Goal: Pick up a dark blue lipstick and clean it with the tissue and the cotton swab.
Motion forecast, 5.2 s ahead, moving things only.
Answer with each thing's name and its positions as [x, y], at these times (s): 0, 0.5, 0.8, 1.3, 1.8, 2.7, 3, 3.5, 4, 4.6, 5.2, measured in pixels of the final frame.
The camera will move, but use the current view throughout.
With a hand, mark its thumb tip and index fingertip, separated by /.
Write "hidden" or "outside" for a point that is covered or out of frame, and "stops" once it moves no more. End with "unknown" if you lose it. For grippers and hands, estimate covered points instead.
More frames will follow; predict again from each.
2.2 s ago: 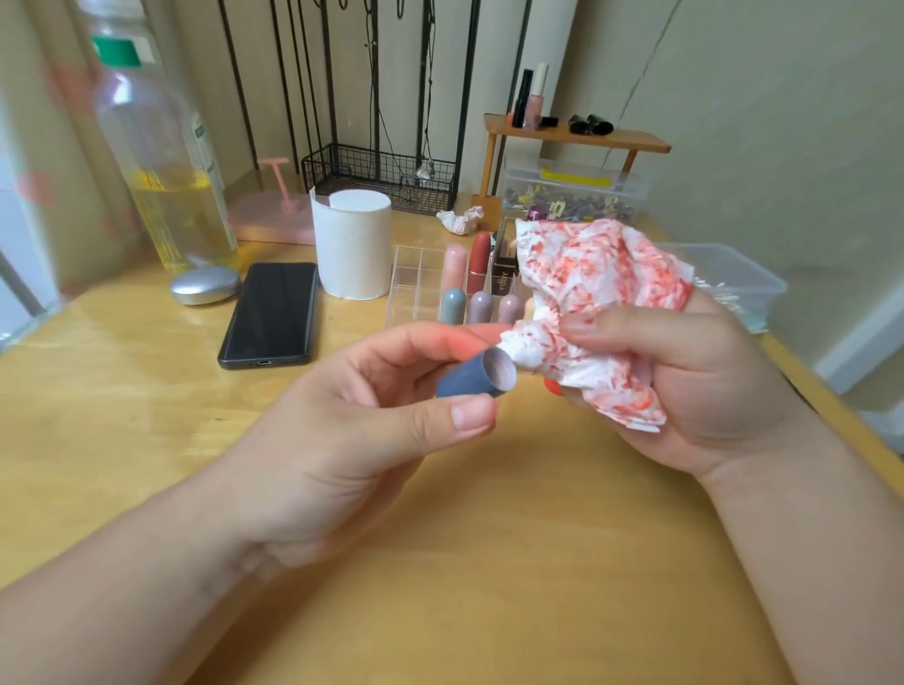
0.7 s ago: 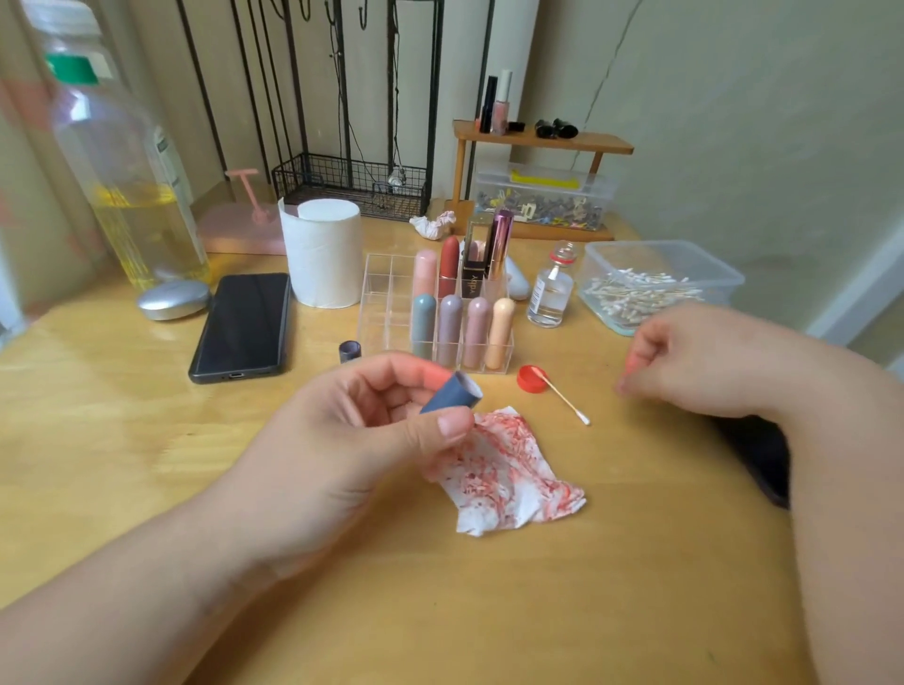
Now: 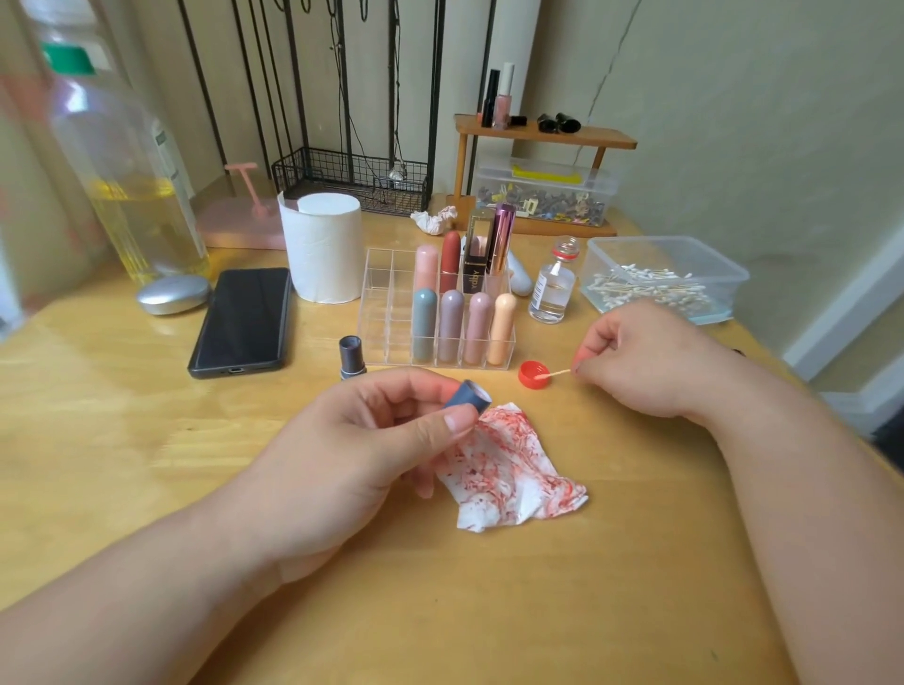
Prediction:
dark blue lipstick cap: [468, 401] [463, 410] [459, 395] [454, 388] [452, 386] [450, 395] [443, 391] [453, 401] [456, 404] [445, 397] [443, 393]
cotton swab: [564, 371] [576, 344] [575, 337] [544, 365] [514, 383] [515, 393] [508, 380] [501, 383] [506, 398] [511, 407] [515, 399]
left hand: [470, 420]/[489, 413] [485, 459]/[476, 412] [463, 421]/[483, 400] [446, 378]/[485, 403] [441, 370]/[478, 411] [453, 421]/[477, 374] [461, 435]/[475, 373] [466, 422]/[475, 379] [470, 426]/[479, 386] [471, 440]/[467, 376] [455, 420]/[466, 376]
right hand: [578, 363]/[576, 373] [579, 327]/[593, 355] [584, 333]/[588, 341] [559, 363]/[562, 367] [532, 385]/[535, 386] [535, 390]/[545, 399] [520, 374]/[540, 388] [519, 377]/[531, 393] [527, 393]/[532, 420] [532, 403]/[535, 422] [537, 395]/[534, 412]

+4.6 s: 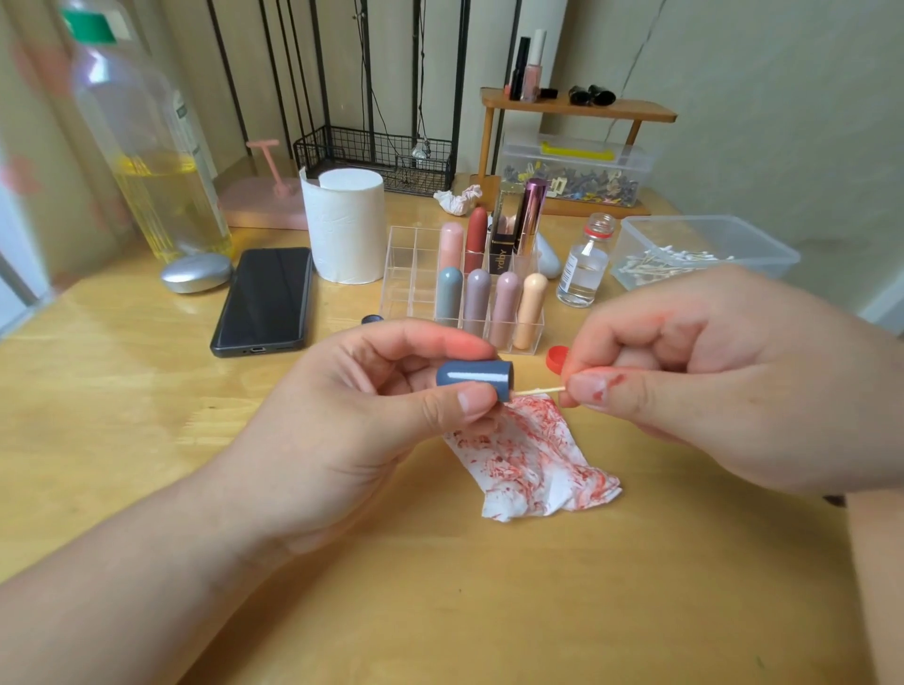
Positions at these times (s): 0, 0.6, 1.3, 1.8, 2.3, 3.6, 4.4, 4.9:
dark blue lipstick cap: [475, 379] [473, 375] [476, 379] [486, 392] [492, 389] [481, 437] [465, 373] [472, 368]
red-stained white tissue: [534, 460] [534, 460] [534, 460] [534, 460] [534, 460] [525, 379] [552, 218] [526, 235]
cotton swab: [548, 391] [551, 383] [547, 386] [542, 408] [601, 369] hidden [579, 376] hidden
left hand: [503, 426]/[499, 357] [486, 404]/[497, 357] [503, 419]/[500, 362] [507, 429]/[508, 375] [500, 407]/[451, 391] [501, 479]/[507, 460] [482, 411]/[492, 375] [468, 362]/[507, 397]
right hand: [572, 387]/[573, 408] [576, 378]/[572, 397] [574, 378]/[576, 409] [547, 399]/[568, 436] [601, 377]/[620, 398] [532, 385]/[517, 373] [515, 323]/[533, 267] [517, 335]/[519, 262]

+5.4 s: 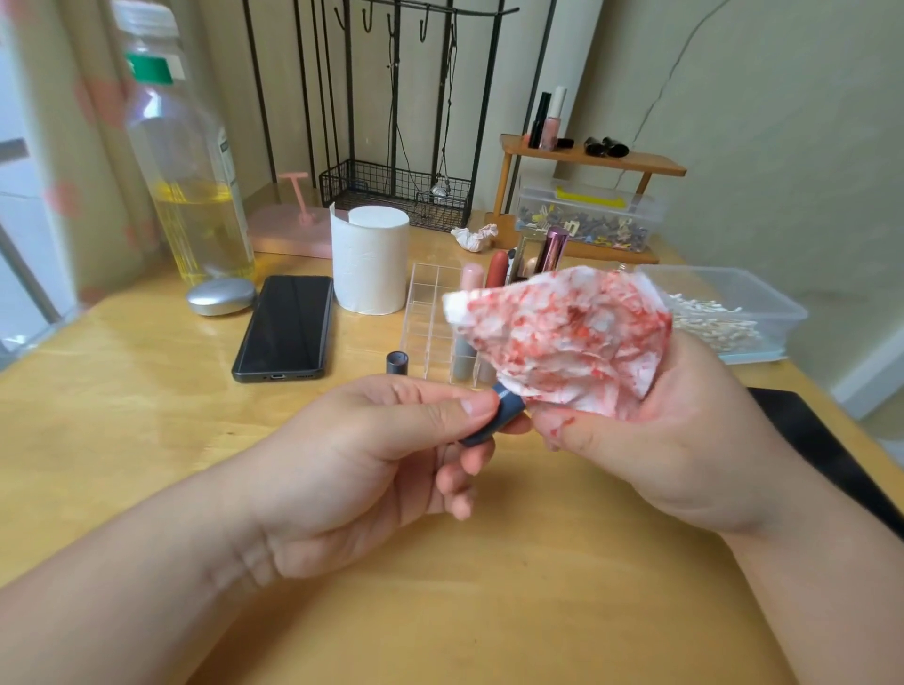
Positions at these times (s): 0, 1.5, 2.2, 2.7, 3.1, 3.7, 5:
dark blue lipstick cap: [494, 415] [483, 389] [480, 415] [488, 414] [483, 445] [477, 413] [365, 397]
red-stained white tissue: [568, 339] [581, 355] [577, 384] [579, 389] [570, 410] [597, 355] [567, 379]
left hand: [496, 414]/[534, 446] [472, 345]/[496, 460] [495, 372]/[486, 483] [511, 431]/[497, 410] [510, 447]/[504, 481] [507, 441]/[483, 410] [370, 404]/[371, 365]
right hand: [535, 422]/[525, 367] [525, 407]/[522, 380] [520, 425]/[520, 403] [538, 424]/[510, 398] [525, 434]/[531, 442] [566, 364]/[555, 352] [543, 381]/[515, 351]

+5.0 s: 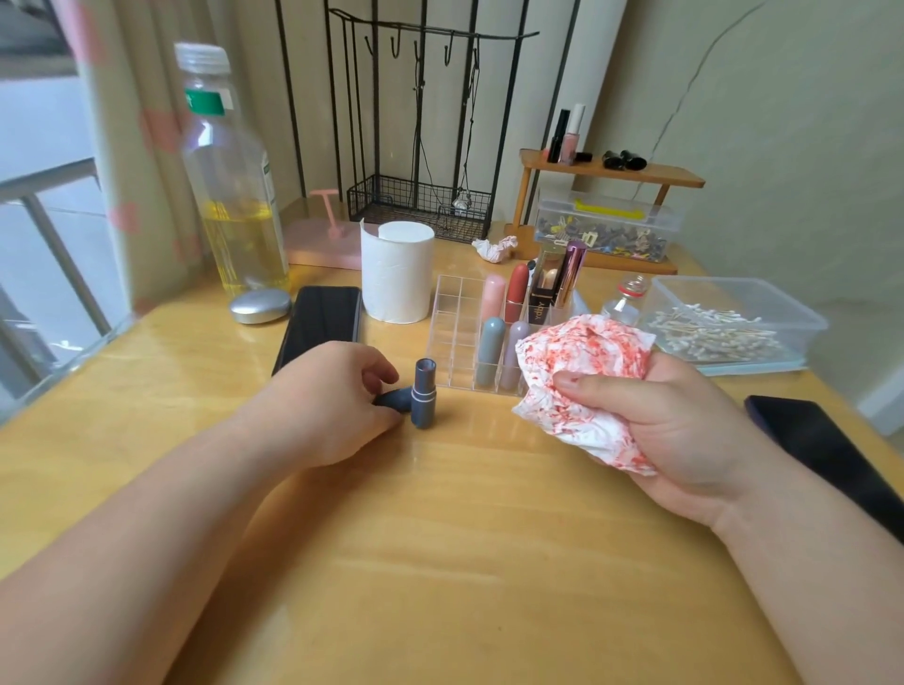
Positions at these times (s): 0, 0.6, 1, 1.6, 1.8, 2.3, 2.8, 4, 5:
dark blue lipstick cap: [394, 401] hidden hidden hidden [382, 367] stops
dark blue lipstick tube: [424, 394] [424, 394] [424, 394] [424, 394] [424, 394] [477, 424] [479, 424] [530, 375] [543, 381]
red-stained white tissue: [586, 384] [567, 409] [550, 408] [573, 426] [593, 376] [546, 401] [584, 378] [526, 402] [522, 416]
left hand: [399, 408]/[399, 371] [526, 442]/[507, 452] [471, 402]/[499, 413] [551, 453]/[501, 418] [436, 363]/[382, 376] [450, 405]/[440, 401] [483, 424]/[458, 413] [552, 430]/[501, 422] [560, 461]/[560, 439]
right hand: [563, 387]/[536, 359] [556, 413]/[522, 376] [601, 408]/[593, 396] [573, 408]/[575, 404] [587, 353]/[607, 354] [538, 389]/[567, 396] [584, 358]/[602, 372] [527, 400]/[501, 385] [528, 403]/[506, 391]

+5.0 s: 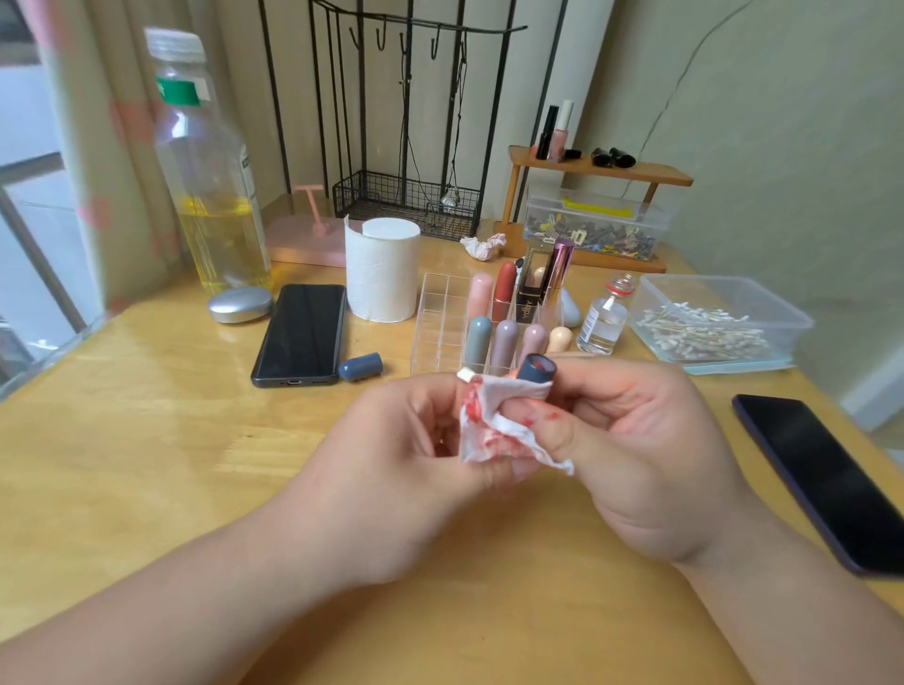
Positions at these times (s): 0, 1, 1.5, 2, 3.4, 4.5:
dark blue lipstick tube: [527, 384] [539, 391] [539, 391] [543, 386] [533, 406] [542, 411]
red-stained white tissue: [506, 421] [532, 421] [533, 425] [529, 414] [534, 426] [538, 430]
left hand: [545, 467]/[544, 444] [550, 470]/[534, 481] [537, 474]/[546, 479] [530, 435]/[550, 451] [556, 484]/[529, 450] [526, 480]/[539, 498]
right hand: [511, 407]/[489, 395] [544, 402]/[496, 414] [536, 408]/[500, 423] [544, 405]/[510, 401] [550, 406]/[509, 387] [539, 419]/[517, 413]

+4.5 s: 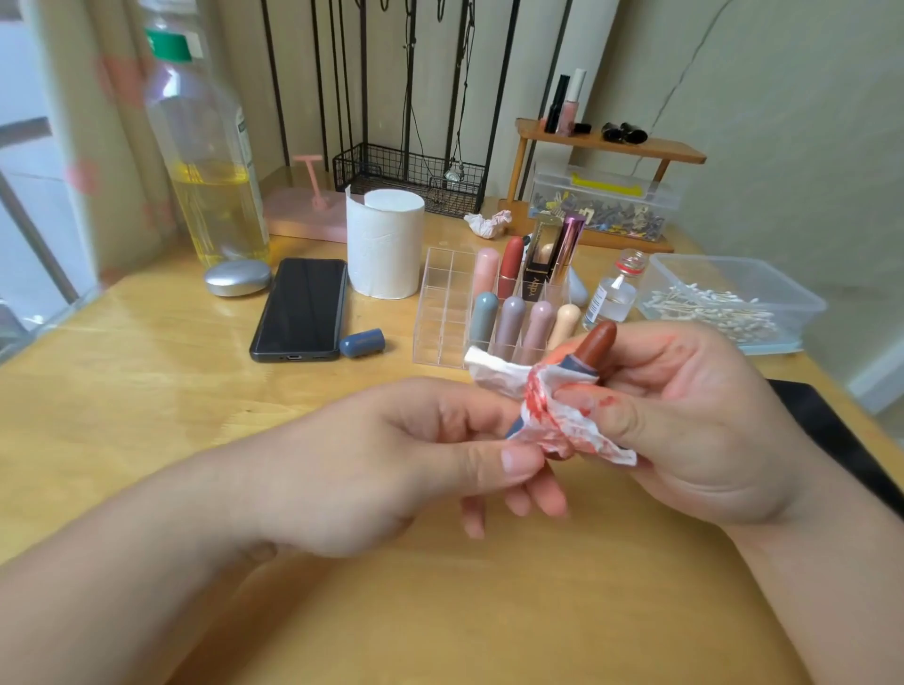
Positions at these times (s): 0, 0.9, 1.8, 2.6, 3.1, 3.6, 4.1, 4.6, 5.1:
red-stained white tissue: [552, 404] [568, 384] [568, 394] [566, 383] [568, 373] [564, 378] [571, 377] [562, 395] [555, 377]
left hand: [537, 456]/[549, 475] [564, 485]/[548, 435] [576, 464]/[576, 454] [574, 471]/[556, 452] [576, 477]/[546, 451] [547, 431]/[598, 475] [557, 465]/[540, 457] [585, 496]/[513, 446] [571, 451]/[518, 432]
right hand: [554, 393]/[530, 386] [617, 377]/[558, 345] [556, 369]/[483, 353] [559, 361]/[481, 337] [561, 356]/[490, 342] [590, 415]/[558, 406] [579, 443]/[575, 393] [572, 429]/[559, 416] [569, 399]/[560, 400]

